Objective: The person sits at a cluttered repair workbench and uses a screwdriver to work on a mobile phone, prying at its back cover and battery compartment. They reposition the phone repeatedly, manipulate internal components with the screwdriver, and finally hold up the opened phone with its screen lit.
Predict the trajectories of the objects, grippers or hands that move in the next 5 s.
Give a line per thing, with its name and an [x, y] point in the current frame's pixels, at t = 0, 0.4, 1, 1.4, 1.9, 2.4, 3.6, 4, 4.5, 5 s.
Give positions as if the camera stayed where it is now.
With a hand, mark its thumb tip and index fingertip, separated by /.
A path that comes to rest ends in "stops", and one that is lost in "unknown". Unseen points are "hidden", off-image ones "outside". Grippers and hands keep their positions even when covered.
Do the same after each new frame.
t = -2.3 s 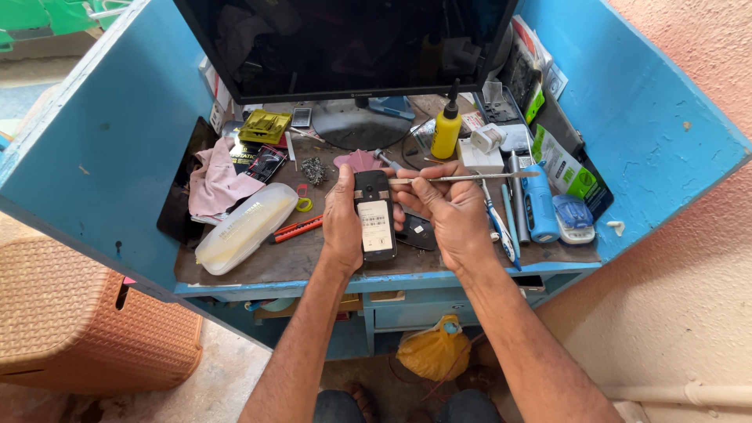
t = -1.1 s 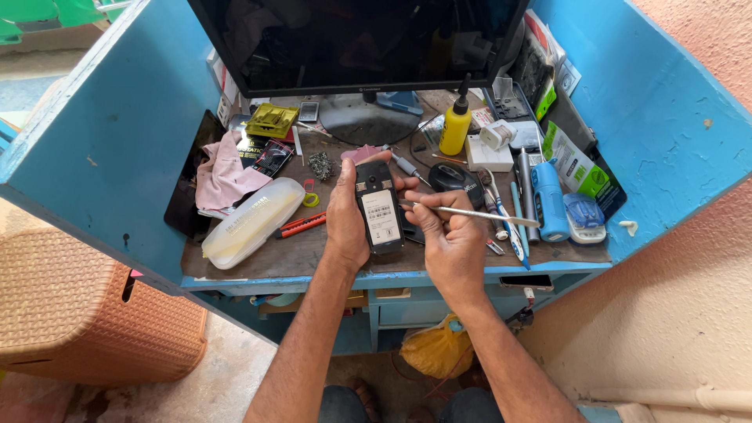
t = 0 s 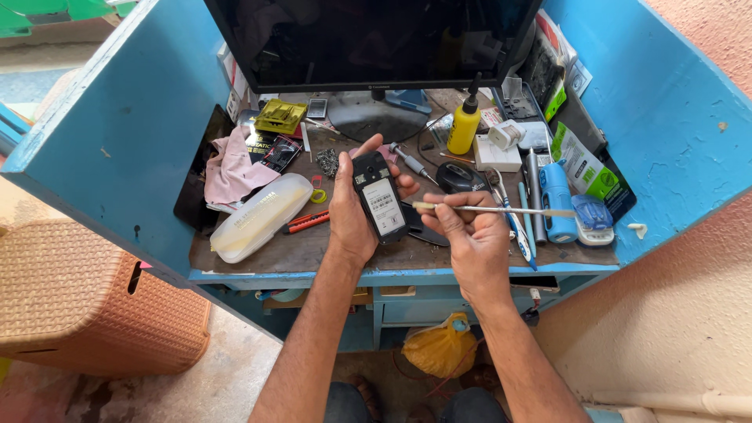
black mobile phone body with blue circuit board: [380, 196] [350, 192] [367, 194] [384, 202] [384, 199] [387, 199] [389, 197] [393, 203] stops
thin metal pry tool: [493, 209] [431, 245] [489, 214] [488, 212] [471, 223] [449, 215] [460, 233] [471, 227] [471, 221] [484, 195]
left hand: [338, 155]/[379, 136] [298, 164]/[336, 137] [320, 159]/[361, 138] [344, 159]/[386, 141] [348, 155]/[388, 138] [354, 159]/[392, 139] [364, 162]/[390, 140] [358, 163]/[402, 141] [367, 165]/[409, 144] [373, 164]/[413, 148]
right hand: [441, 208]/[444, 203] [420, 253]/[427, 245] [470, 211]/[466, 212] [443, 208]/[431, 211] [414, 222]/[410, 214] [393, 212]/[391, 202] [400, 215]/[402, 207] [405, 212]/[403, 204] [406, 202]/[405, 191] [417, 191]/[417, 184]

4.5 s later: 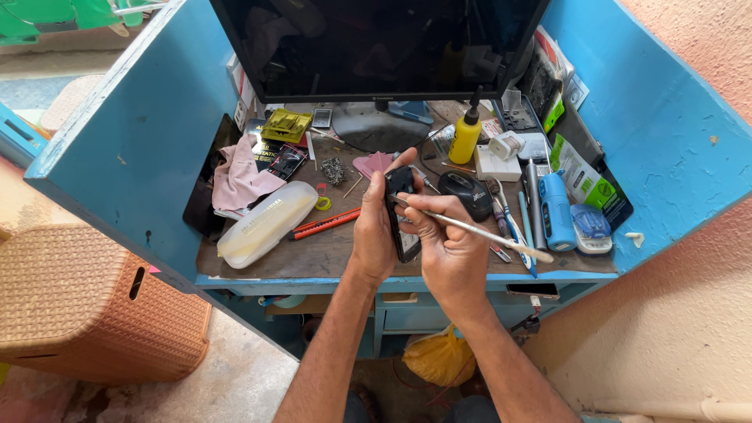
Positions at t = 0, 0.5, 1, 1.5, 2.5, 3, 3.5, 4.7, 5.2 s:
black mobile phone body with blue circuit board: [403, 214] [400, 209] [403, 210] [401, 213] [403, 213] [405, 211] [401, 212] [389, 211] [379, 214]
thin metal pry tool: [472, 229] [485, 204] [483, 217] [484, 226] [483, 218] [483, 218] [474, 220] [494, 237] [493, 240]
left hand: [371, 174]/[412, 154] [377, 172]/[415, 157] [382, 172]/[415, 160] [382, 174]/[410, 160] [387, 175]/[418, 163] [389, 173]/[415, 159] [381, 174]/[409, 161] [353, 170]/[390, 153] [336, 172]/[381, 152]
right hand: [409, 210]/[408, 200] [420, 200]/[419, 193] [415, 202]/[415, 194] [416, 207]/[419, 195] [421, 217]/[419, 211] [426, 215]/[425, 209] [420, 220]/[419, 214] [427, 225]/[426, 217] [438, 225]/[433, 221]

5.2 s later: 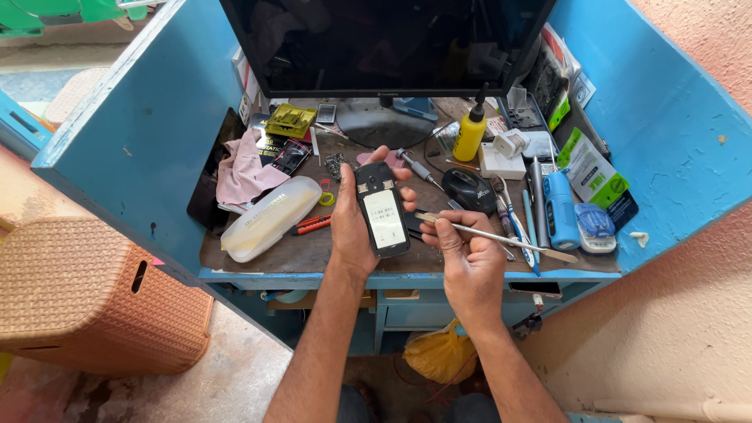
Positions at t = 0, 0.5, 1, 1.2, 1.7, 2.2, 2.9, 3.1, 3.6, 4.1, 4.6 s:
black mobile phone body with blue circuit board: [382, 210] [383, 210] [381, 209] [381, 208] [382, 207] [388, 203] [391, 207] [391, 201] [383, 205] [396, 220] [398, 214]
thin metal pry tool: [496, 237] [482, 242] [478, 253] [488, 252] [449, 239] [438, 264] [458, 253] [427, 303] [450, 295] [428, 209] [433, 205]
left hand: [340, 167]/[385, 148] [341, 168]/[389, 151] [341, 166]/[385, 149] [339, 166]/[383, 149] [346, 166]/[386, 149] [357, 168]/[390, 151] [362, 166]/[400, 153] [357, 169]/[390, 150] [352, 168]/[384, 153] [384, 173]/[416, 186] [365, 166]/[403, 180]
right hand: [441, 222]/[436, 218] [423, 226]/[421, 222] [423, 238]/[422, 235] [435, 239]/[431, 238] [396, 233]/[394, 225] [394, 237]/[398, 232] [402, 237]/[402, 229] [405, 251]/[394, 238] [398, 246]/[401, 230] [393, 215]/[399, 168] [398, 212]/[407, 171]

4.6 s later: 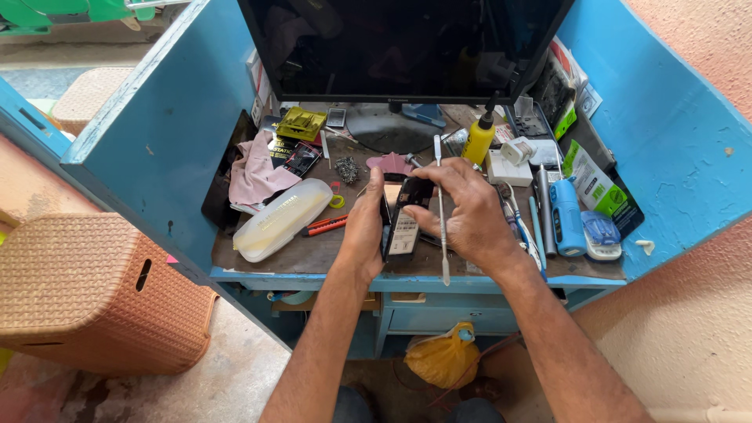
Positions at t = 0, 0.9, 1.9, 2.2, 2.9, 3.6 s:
black mobile phone body with blue circuit board: [407, 219] [422, 218] [477, 217] [488, 219] [491, 224] [428, 208]
thin metal pry tool: [442, 210] [466, 230] [520, 251] [531, 252] [535, 264] [492, 270]
black phone front housing with keypad: [388, 217] [410, 183] [388, 189] stops
left hand: [374, 170]/[411, 185] [405, 137]/[432, 143] [368, 138]/[397, 157] [408, 161]/[383, 150] [428, 187]/[423, 181] [437, 234]/[400, 171]
right hand: [408, 216]/[417, 176] [432, 228]/[457, 208] [491, 234]/[519, 228] [498, 238]/[530, 231] [510, 254]/[530, 249] [455, 269]/[485, 235]

